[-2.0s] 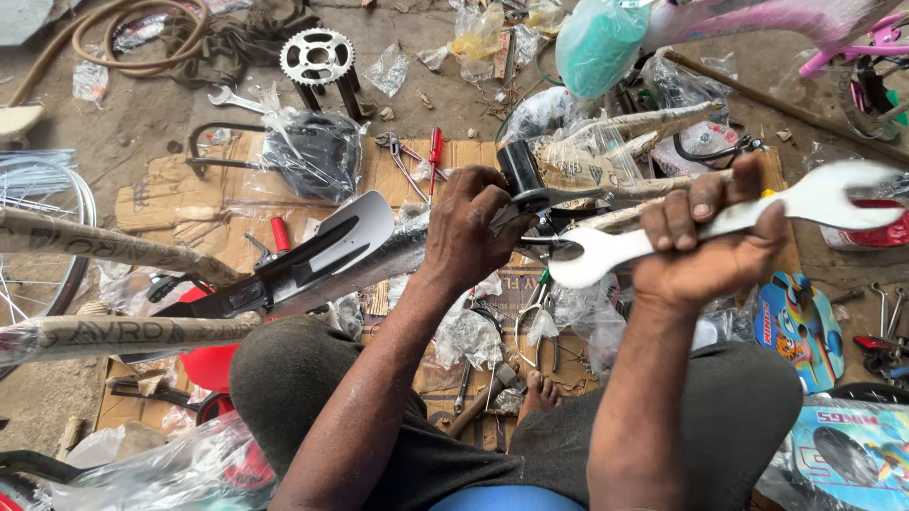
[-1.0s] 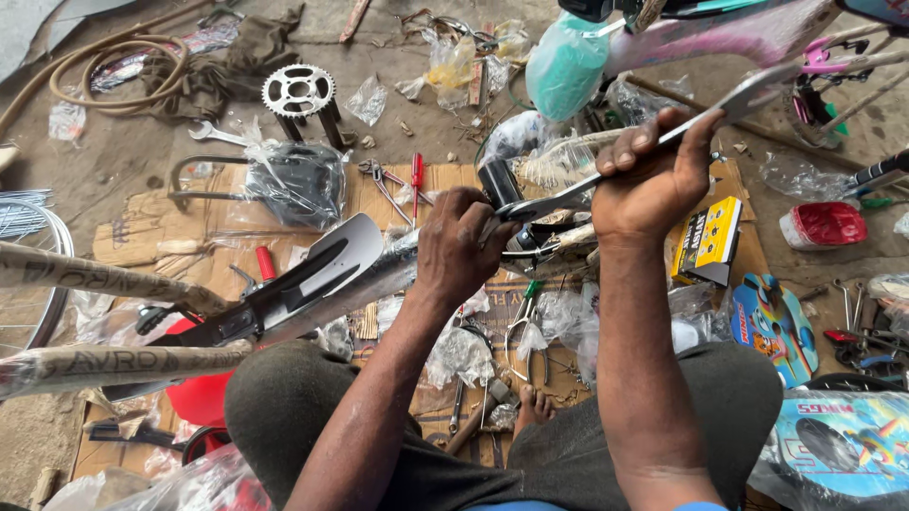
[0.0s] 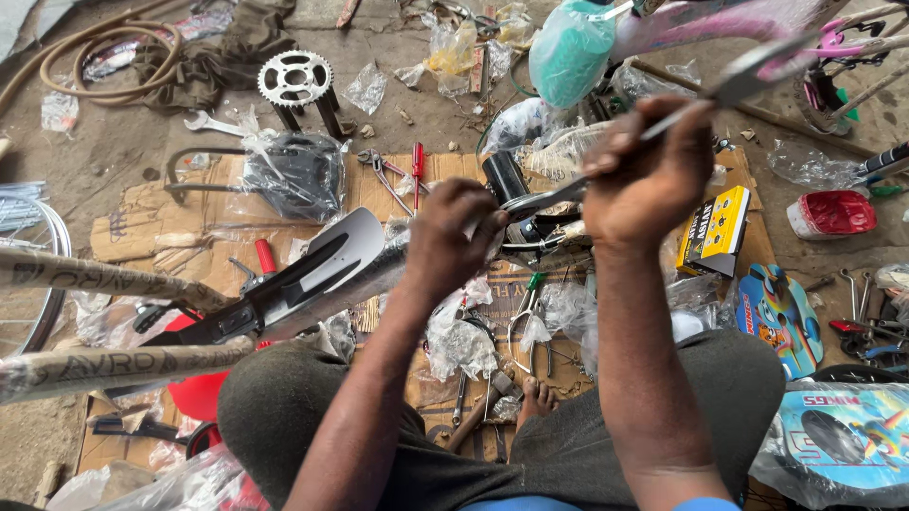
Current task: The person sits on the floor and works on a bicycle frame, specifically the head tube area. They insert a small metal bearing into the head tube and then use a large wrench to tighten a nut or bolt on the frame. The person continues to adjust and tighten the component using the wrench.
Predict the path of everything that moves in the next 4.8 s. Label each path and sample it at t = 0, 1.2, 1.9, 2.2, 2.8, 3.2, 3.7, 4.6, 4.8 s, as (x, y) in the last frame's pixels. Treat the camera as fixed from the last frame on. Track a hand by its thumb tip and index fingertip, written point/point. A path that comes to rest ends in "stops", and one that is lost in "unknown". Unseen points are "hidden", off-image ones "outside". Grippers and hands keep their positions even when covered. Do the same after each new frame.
large double open-ended wrench: (646, 139) (638, 176) (499, 184) (423, 283) (575, 282) (495, 337) (503, 295) (586, 232) (740, 153)
black bicycle crank arm: (547, 200) (547, 200) (547, 200) (547, 200) (547, 200) (547, 200) (531, 194) (519, 198) (515, 204)
left hand: (510, 215)/(496, 209) (520, 226)/(494, 197) (368, 165)/(378, 159) (254, 188)/(268, 162) (525, 327)/(527, 318) (499, 324)/(503, 316) (484, 230)/(476, 223) (484, 241)/(476, 227) (485, 237)/(477, 227)
right hand: (706, 116)/(646, 114) (732, 145)/(680, 147) (508, 199)/(494, 179) (384, 307)/(412, 302) (615, 256)/(589, 263) (507, 342)/(508, 311) (512, 287)/(486, 294) (561, 232)/(584, 242) (652, 155)/(691, 164)

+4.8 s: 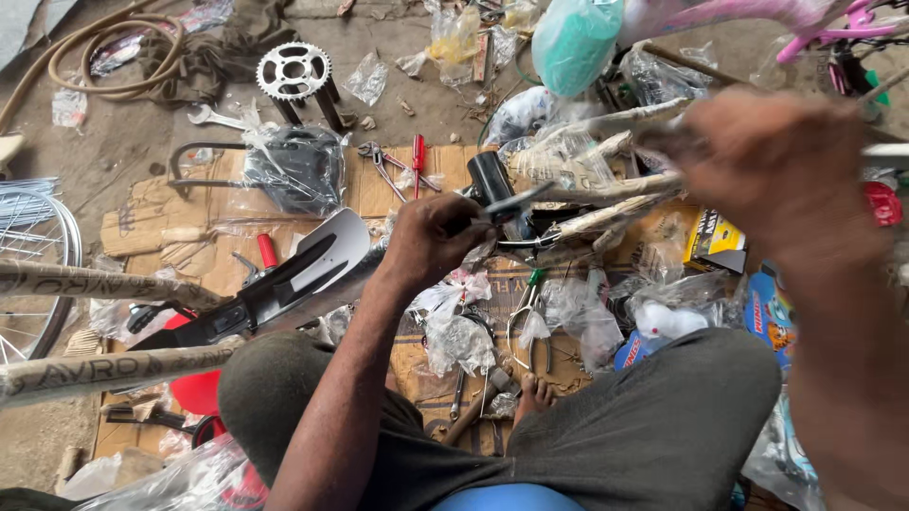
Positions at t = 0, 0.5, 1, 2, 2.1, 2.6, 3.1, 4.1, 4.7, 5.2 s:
large double open-ended wrench: (760, 148) (603, 293) (578, 274) (391, 244) (390, 242) (390, 256) (395, 252) (422, 265) (409, 257) (453, 275)
black bicycle crank arm: (514, 200) (532, 192) (525, 174) (536, 195) (531, 194) (525, 194) (526, 194) (527, 194) (527, 193) (534, 192)
left hand: (485, 233)/(477, 222) (481, 217)/(469, 211) (552, 315)/(564, 280) (425, 236)/(396, 255) (422, 236)/(394, 252) (416, 251)/(399, 261) (421, 249)/(409, 249) (441, 252)/(433, 260) (429, 253)/(419, 253) (458, 263)/(463, 266)
right hand: (662, 149)/(706, 159) (619, 253)/(600, 264) (621, 253)/(596, 247) (549, 202)/(556, 177) (550, 199)/(553, 176) (542, 198)/(549, 175) (542, 196)/(549, 175) (543, 194)/(551, 174) (544, 190)/(552, 170) (556, 186)/(565, 166)

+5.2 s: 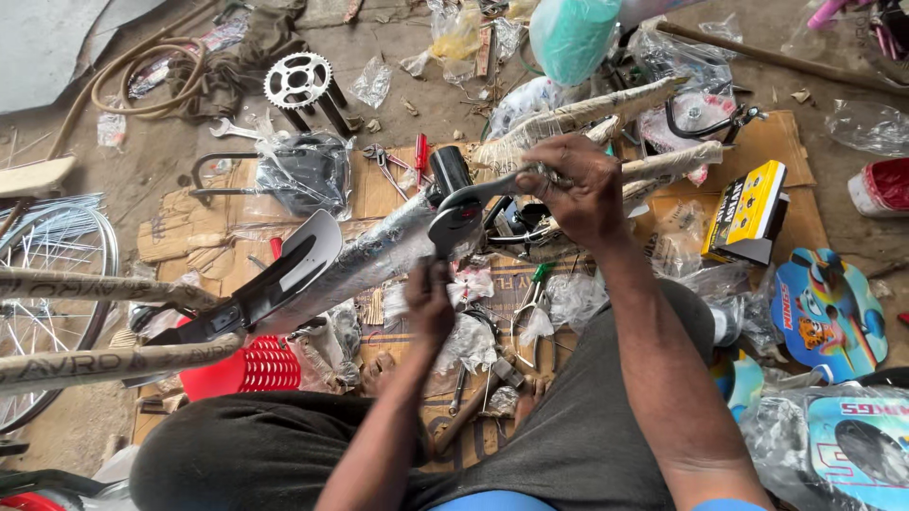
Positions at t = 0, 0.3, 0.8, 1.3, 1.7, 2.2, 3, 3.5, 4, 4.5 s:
large double open-ended wrench: (438, 277) (563, 257) (350, 244) (342, 174) (349, 183) (336, 177) (347, 223) (564, 244) (398, 293) (423, 316)
black bicycle crank arm: (494, 189) (501, 188) (497, 193) (497, 191) (494, 192) (499, 190) (499, 190) (486, 190) (464, 200) (464, 200)
left hand: (442, 264)/(449, 267) (565, 265)/(558, 254) (415, 257)/(380, 264) (404, 188)/(354, 217) (382, 190)/(354, 227) (392, 188)/(357, 222) (408, 221)/(355, 246) (567, 243)/(584, 250) (415, 256)/(424, 266) (454, 273)/(433, 260)
right hand: (518, 180)/(528, 158) (526, 181)/(532, 162) (521, 180)/(518, 156) (519, 179)/(518, 156) (521, 180)/(519, 158) (524, 177)/(523, 156) (525, 176)/(525, 155) (520, 175)/(521, 153) (470, 300)/(466, 281) (434, 326)/(416, 328)

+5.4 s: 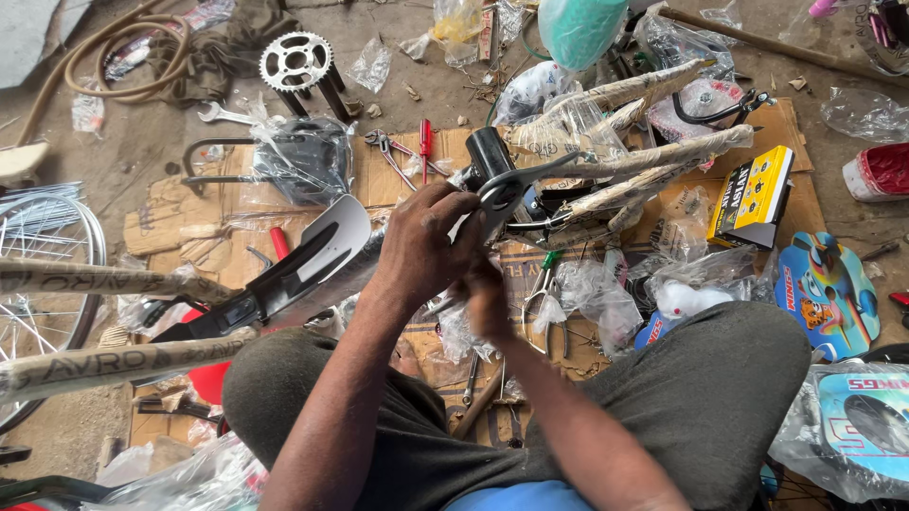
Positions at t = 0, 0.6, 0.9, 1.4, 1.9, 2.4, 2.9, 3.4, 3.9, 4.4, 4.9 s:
large double open-ended wrench: (472, 255) (611, 118) (602, 200) (560, 204) (473, 204) (445, 201) (469, 214) (361, 238) (363, 230) (435, 239) (560, 271)
black bicycle crank arm: (535, 172) (503, 173) (484, 162) (491, 159) (477, 138) (484, 145) (491, 153) (499, 161) (504, 159) (502, 159) (508, 167)
left hand: (480, 218)/(477, 205) (485, 199)/(470, 196) (463, 182)/(438, 188) (451, 171)/(441, 171) (440, 180)/(422, 143) (433, 237)/(423, 181) (484, 227)/(470, 228) (412, 219)/(387, 241) (404, 216)/(384, 233) (444, 225)/(449, 235) (564, 262)/(560, 278)
right hand: (472, 265)/(457, 276) (574, 149)/(599, 112) (588, 202)/(602, 180) (553, 203)/(545, 204) (484, 167)/(477, 171) (444, 189)/(439, 185) (554, 176)/(559, 166) (521, 158)/(523, 139) (522, 163)/(527, 142) (519, 156)/(526, 140) (528, 165)/(531, 150)

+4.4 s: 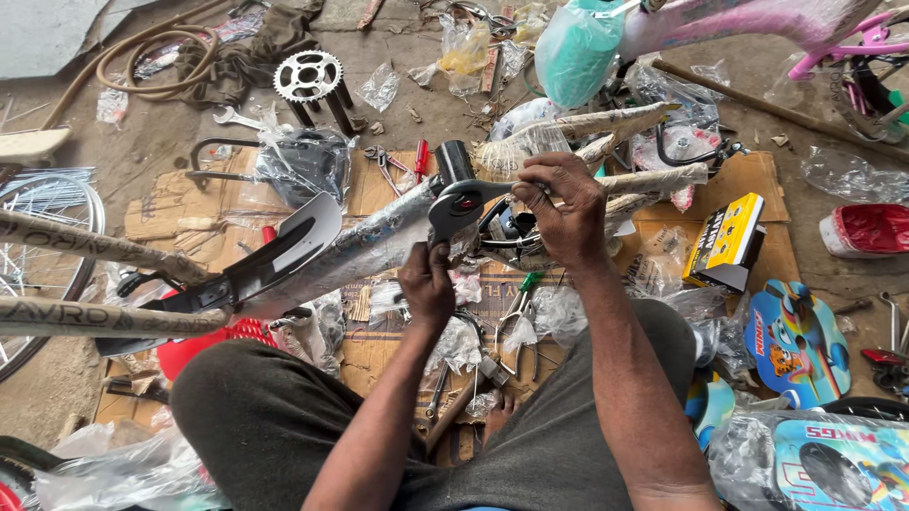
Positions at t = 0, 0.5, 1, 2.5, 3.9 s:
large double open-ended wrench: (433, 258) (549, 304) (446, 289) (540, 100) (547, 115)
left hand: (442, 246)/(447, 256) (553, 295)/(549, 310) (463, 294)/(475, 294) (384, 194)/(378, 169) (387, 224)/(377, 216)
right hand: (513, 188)/(520, 175) (520, 197)/(525, 184) (483, 324)/(479, 316) (522, 37)/(521, 60) (501, 67)/(504, 75)

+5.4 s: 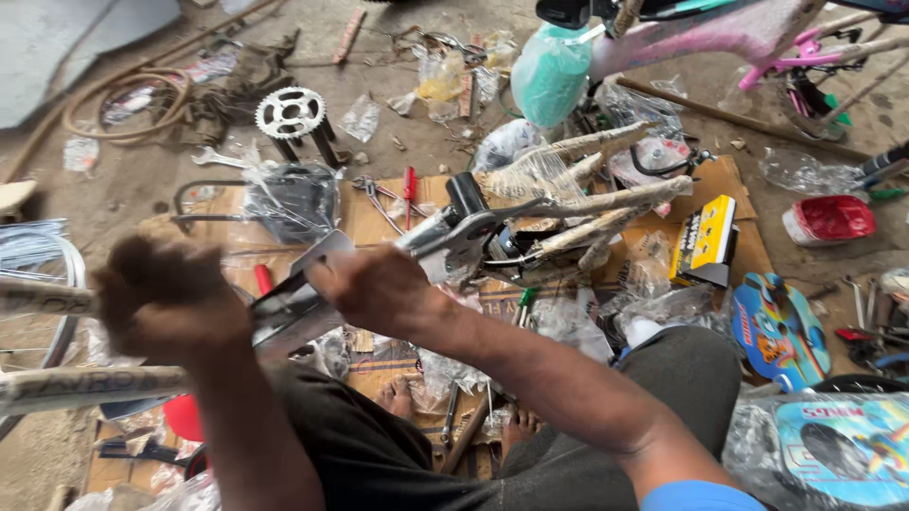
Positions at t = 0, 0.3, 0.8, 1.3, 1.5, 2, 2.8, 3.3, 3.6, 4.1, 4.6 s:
large double open-ended wrench: (362, 274) (454, 268) (577, 207) (583, 135) (370, 192) (383, 314) (592, 181) (375, 288) (402, 315) (590, 174) (348, 243)
left hand: (84, 282)/(128, 244) (228, 242)/(233, 235) (415, 238)/(405, 226) (451, 229)/(440, 207) (201, 220)/(228, 189) (168, 257)/(196, 234) (293, 212)/(291, 205) (45, 299)/(96, 270) (79, 291)/(133, 264) (323, 225)/(316, 218) (109, 266)/(147, 250)
right hand: (339, 278)/(343, 284) (411, 300)/(410, 296) (601, 168)/(564, 174) (633, 81)/(576, 99) (352, 220)/(357, 184) (354, 356)/(357, 353) (692, 128)/(648, 141) (342, 305)/(348, 300) (360, 334)/(362, 338) (692, 122)/(648, 135) (342, 243)/(338, 240)

